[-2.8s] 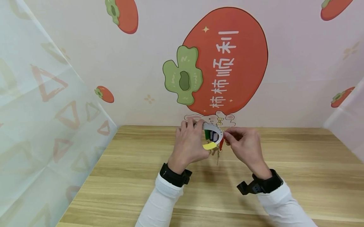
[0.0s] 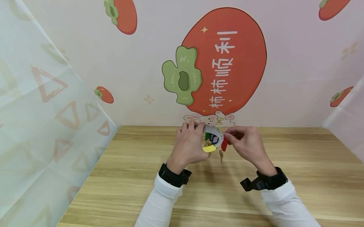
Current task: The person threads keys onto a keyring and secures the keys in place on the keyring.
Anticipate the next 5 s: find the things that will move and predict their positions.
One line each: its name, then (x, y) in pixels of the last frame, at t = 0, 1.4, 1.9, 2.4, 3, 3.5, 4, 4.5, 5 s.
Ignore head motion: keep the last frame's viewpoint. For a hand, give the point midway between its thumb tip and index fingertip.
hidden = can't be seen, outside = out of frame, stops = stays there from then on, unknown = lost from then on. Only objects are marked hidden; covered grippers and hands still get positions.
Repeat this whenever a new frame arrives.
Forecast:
left hand: (206, 139) (206, 139) (206, 137) (206, 137) (205, 138) (203, 138) (201, 139) (199, 141) (198, 142)

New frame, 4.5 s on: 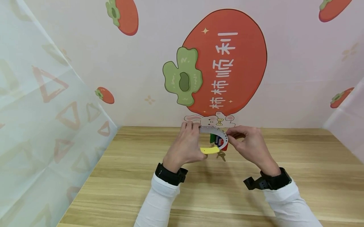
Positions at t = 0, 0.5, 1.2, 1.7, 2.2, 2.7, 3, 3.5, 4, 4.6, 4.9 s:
metal keyring with yellow grip and tagged keys: (213, 139) (213, 141) (216, 147) (220, 151) (222, 154) (223, 155) (222, 155) (219, 152) (218, 140) (217, 135) (214, 135)
left hand: (200, 141) (199, 143) (203, 147) (206, 151) (208, 153) (210, 154) (211, 154) (207, 148) (194, 137) (204, 137) (202, 136)
right hand: (224, 136) (226, 140) (227, 135) (218, 140) (218, 143) (221, 148) (222, 148) (222, 147) (226, 136) (227, 131) (224, 134)

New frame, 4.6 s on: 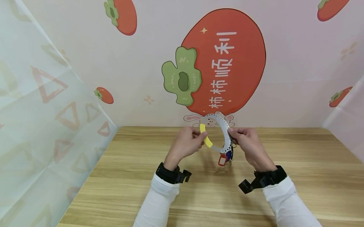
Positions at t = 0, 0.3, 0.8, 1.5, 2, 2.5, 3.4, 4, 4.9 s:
metal keyring with yellow grip and tagged keys: (216, 134) (213, 134) (211, 135) (212, 132) (213, 129) (213, 127) stops
left hand: (203, 137) (201, 136) (197, 133) (199, 132) (200, 129) (201, 125) stops
right hand: (226, 131) (223, 133) (220, 137) (221, 137) (221, 135) (220, 134) (218, 135) (220, 134) (222, 129)

